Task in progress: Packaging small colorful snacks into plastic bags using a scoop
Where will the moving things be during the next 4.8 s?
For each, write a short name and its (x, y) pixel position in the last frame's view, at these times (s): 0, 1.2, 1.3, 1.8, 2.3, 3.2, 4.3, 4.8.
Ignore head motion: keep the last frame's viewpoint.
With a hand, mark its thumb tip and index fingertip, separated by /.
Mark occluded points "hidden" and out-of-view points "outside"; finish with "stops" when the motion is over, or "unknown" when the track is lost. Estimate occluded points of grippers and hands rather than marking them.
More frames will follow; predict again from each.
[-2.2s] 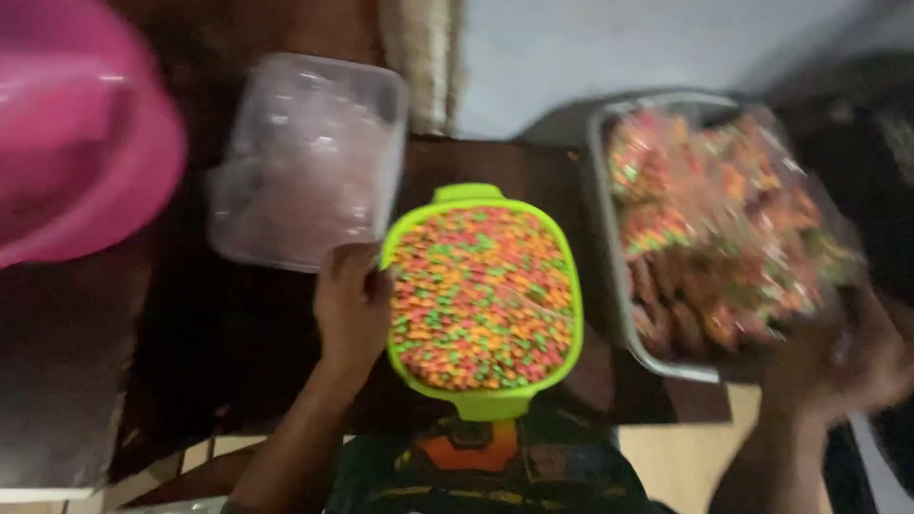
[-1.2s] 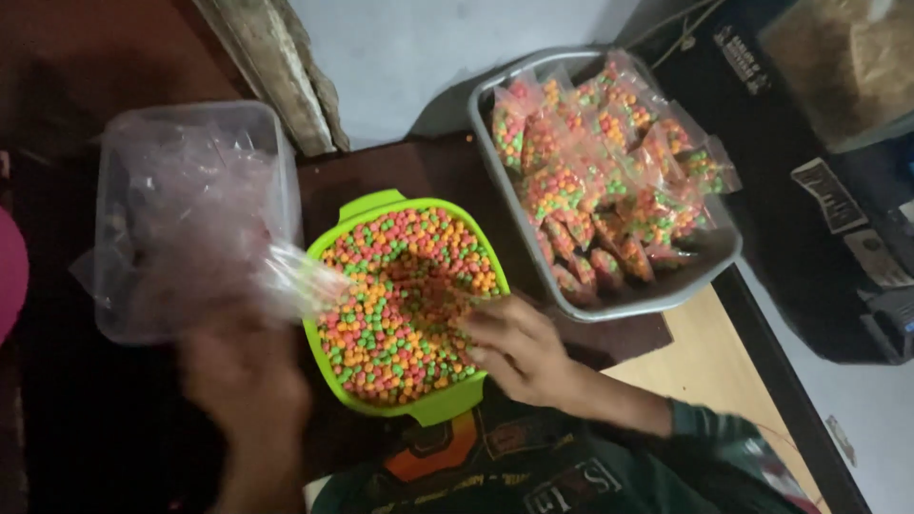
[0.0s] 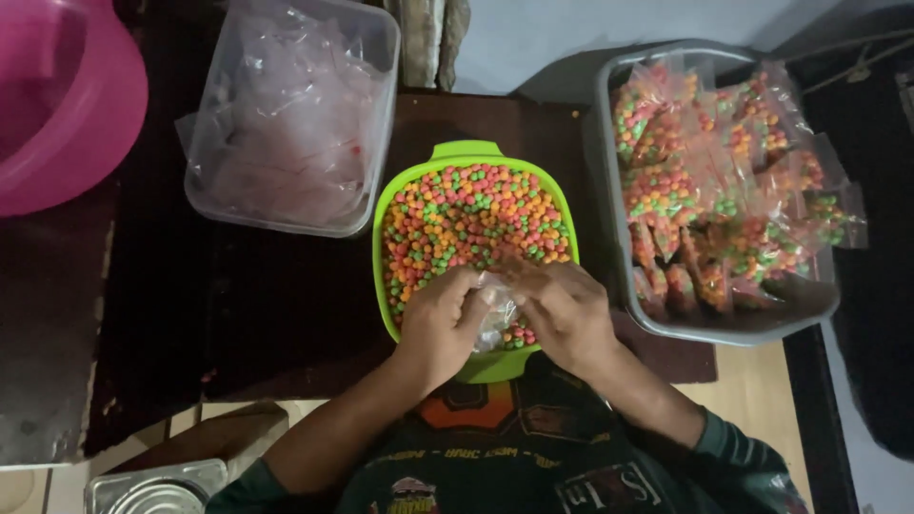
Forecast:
small clear plastic spoon: (531, 265) (531, 265) (531, 265) (525, 259) (532, 230) (534, 273) (519, 268) (510, 267)
small clear zip bag: (494, 310) (497, 324) (497, 328) (428, 286) (436, 279) (467, 267) (434, 256) (479, 267)
left hand: (490, 293)/(487, 286) (499, 309)/(525, 273) (487, 313)/(516, 273) (474, 300)/(445, 257) (463, 283)/(433, 246) (464, 275)/(460, 245) (460, 258)/(434, 220) (488, 281)/(476, 247)
right hand: (514, 291)/(513, 293) (485, 357)/(481, 343) (479, 354)/(484, 345) (544, 272)/(547, 262) (569, 254)/(553, 245) (570, 278)/(556, 269) (535, 269)/(527, 265) (548, 272)/(530, 261)

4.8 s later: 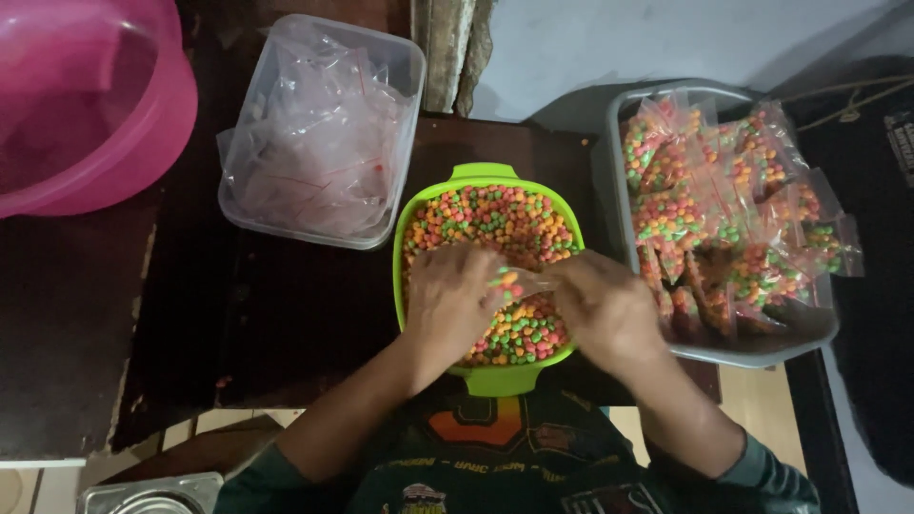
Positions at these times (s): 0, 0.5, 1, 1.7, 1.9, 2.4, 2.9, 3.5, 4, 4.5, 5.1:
small clear plastic spoon: (524, 283) (531, 273) (538, 263) (516, 262) (519, 277) (544, 276) (525, 260) (501, 254) (531, 279) (544, 278) (514, 283)
small clear zip bag: (493, 283) (497, 296) (467, 285) (430, 275) (450, 272) (489, 279) (484, 281) (442, 278) (463, 276) (496, 286) (502, 290)
left hand: (501, 296)/(491, 263) (515, 295)/(513, 276) (492, 293)/(485, 254) (470, 284)/(432, 235) (474, 280)/(448, 236) (489, 282)/(483, 259) (498, 290)/(493, 255) (473, 285)/(450, 243) (496, 282)/(472, 240) (495, 290)/(493, 263) (518, 298)/(514, 263)
right hand: (560, 288)/(544, 277) (518, 303)/(508, 301) (576, 268)/(576, 273) (524, 277)/(524, 271) (546, 276)/(542, 268) (572, 273)/(562, 267) (574, 265)/(567, 273) (520, 275)/(502, 262) (560, 279)/(545, 267) (577, 279)/(564, 269) (542, 289)/(530, 287)

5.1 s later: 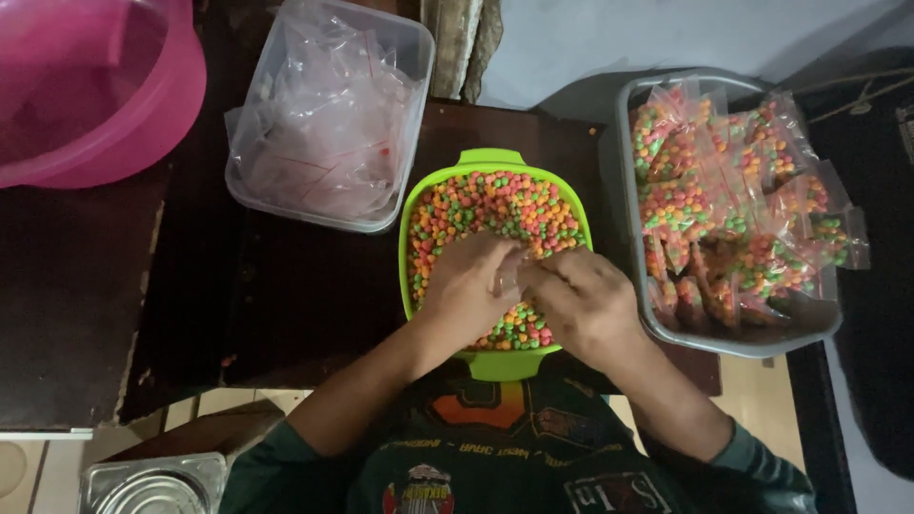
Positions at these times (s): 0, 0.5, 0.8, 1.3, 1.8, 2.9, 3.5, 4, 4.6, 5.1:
small clear plastic spoon: (520, 268) (559, 305) (518, 269) (539, 273) hidden (543, 269) (516, 275) (552, 247) (526, 266) (550, 267)
small clear zip bag: (507, 276) (430, 254) (443, 261) (465, 259) (508, 277) (477, 261) (502, 279) (483, 264) (452, 259) (490, 265)
left hand: (523, 284)/(520, 248) (465, 265)/(432, 218) (480, 269)/(452, 223) (486, 261)/(471, 229) (507, 286)/(518, 253) (497, 266)/(483, 237) (515, 289)/(510, 251) (504, 289)/(492, 241) (481, 272)/(456, 229) (494, 273)/(491, 244)
right hand: (548, 275)/(536, 273) (580, 308)/(577, 308) (528, 276)/(527, 271) (561, 277)/(551, 270) (531, 285)/(521, 287) (566, 271)/(555, 262) (552, 282)/(532, 276) (591, 257)/(593, 260) (528, 270)/(525, 264) (570, 269)/(564, 262)

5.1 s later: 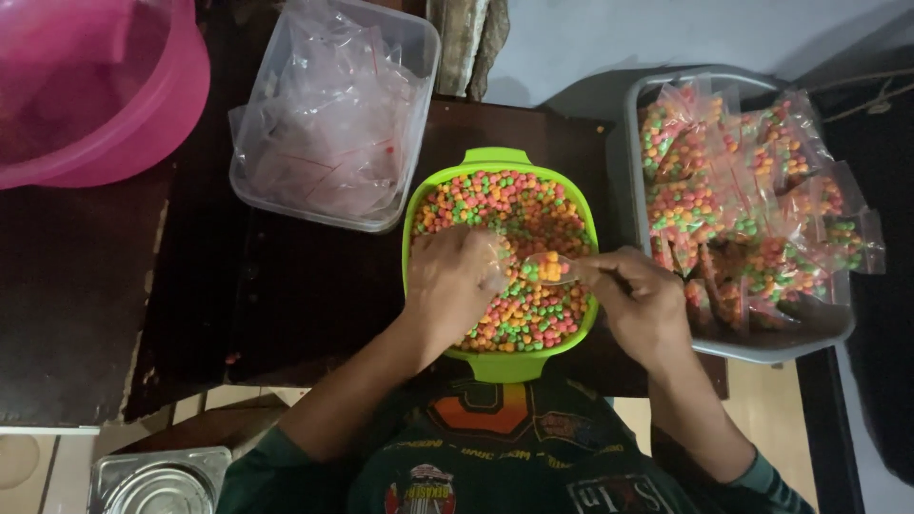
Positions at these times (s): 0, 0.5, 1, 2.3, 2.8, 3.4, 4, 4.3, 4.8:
small clear plastic spoon: (554, 268) (525, 278) (496, 311) (551, 269) (524, 285) (527, 290) (541, 265) (534, 273) (543, 278)
small clear zip bag: (494, 266) (512, 278) (450, 245) (494, 266) (514, 286) (504, 289) (439, 271) (440, 272) (471, 276)
left hand: (498, 274)/(495, 244) (510, 277)/(514, 250) (478, 256)/(469, 209) (500, 274)/(495, 241) (507, 288)/(514, 261) (536, 313)/(524, 261) (472, 287)/(460, 236) (469, 285)/(458, 239) (503, 297)/(491, 242)
right hand: (575, 271)/(569, 263) (551, 280)/(539, 287) (530, 307)/(509, 304) (577, 273)/(570, 264) (540, 289)/(535, 291) (551, 294)/(557, 297) (561, 275)/(554, 275) (542, 279)/(544, 273) (574, 279)/(567, 273)

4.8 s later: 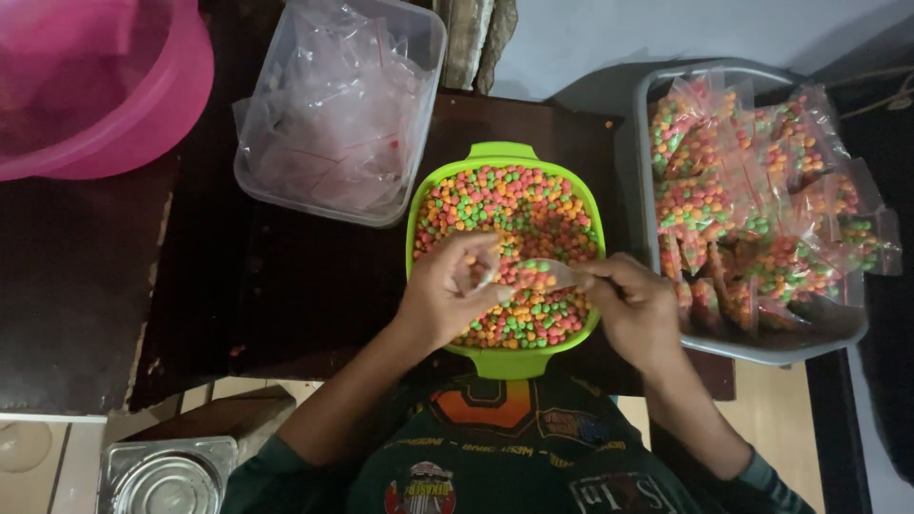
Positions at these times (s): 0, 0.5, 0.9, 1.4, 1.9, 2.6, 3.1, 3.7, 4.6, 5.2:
small clear plastic spoon: (548, 274) (538, 285) (539, 268) (542, 270) (524, 272) hidden hidden hidden (535, 265) (535, 265)
small clear zip bag: (476, 271) (523, 287) (480, 271) (464, 259) (513, 277) (517, 285) (522, 296) (525, 299) (731, 282) (751, 264)
left hand: (508, 294)/(496, 237) (536, 289)/(534, 257) (510, 296)/(504, 239) (494, 269)/(474, 225) (515, 290)/(519, 242) (539, 320)/(537, 256) (528, 272)/(524, 283) (519, 267)/(516, 274) (462, 284)/(448, 251) (451, 269)/(437, 240)
right hand: (580, 276)/(573, 270) (564, 291)/(560, 293) (572, 278)/(560, 273) (565, 274)/(560, 267) (565, 275)/(558, 277) (544, 281)/(536, 278) (534, 278)/(537, 278) (535, 278)/(539, 276) (784, 302)/(786, 298) (788, 280)/(788, 271)

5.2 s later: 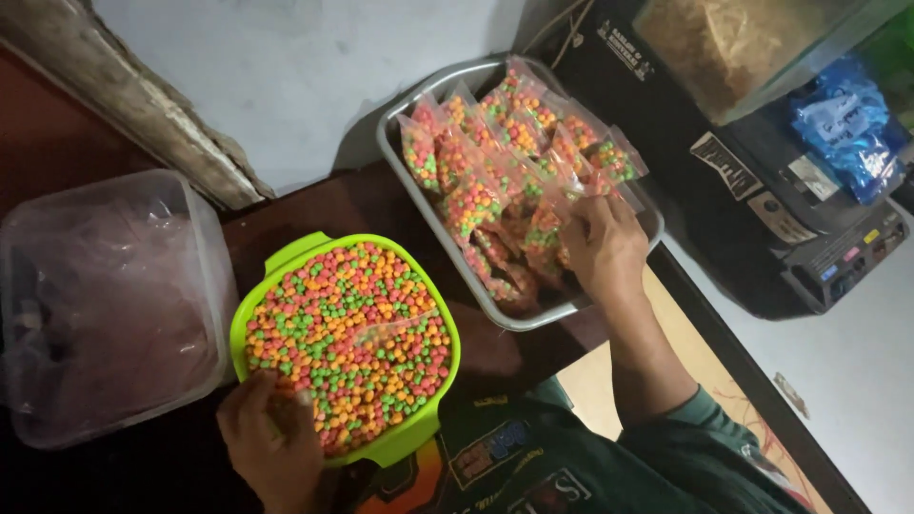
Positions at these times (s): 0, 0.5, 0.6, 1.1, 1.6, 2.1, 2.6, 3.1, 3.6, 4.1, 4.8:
small clear zip bag: hidden hidden hidden hidden (147, 321) (105, 362) (336, 376) (348, 398) (349, 389) (372, 373) (363, 400)
left hand: (298, 390)/(267, 375) (309, 392)/(276, 375) (302, 395)/(269, 375) (154, 371)/(96, 366) (196, 335)/(157, 338) (102, 384)/(89, 366) (293, 403)/(270, 386) (348, 386)/(345, 397) (348, 400)/(314, 380) (319, 476)/(310, 481) (319, 413)/(314, 398)
right hand: (584, 222)/(578, 216) (581, 210)/(585, 200) (582, 203)/(588, 200) (471, 334)/(489, 322) (455, 351)/(447, 340) (447, 353)/(437, 345) (376, 364)/(368, 355) (357, 390)/(348, 387) (375, 367)/(365, 372) (400, 339)/(406, 344) (394, 362)/(387, 365)

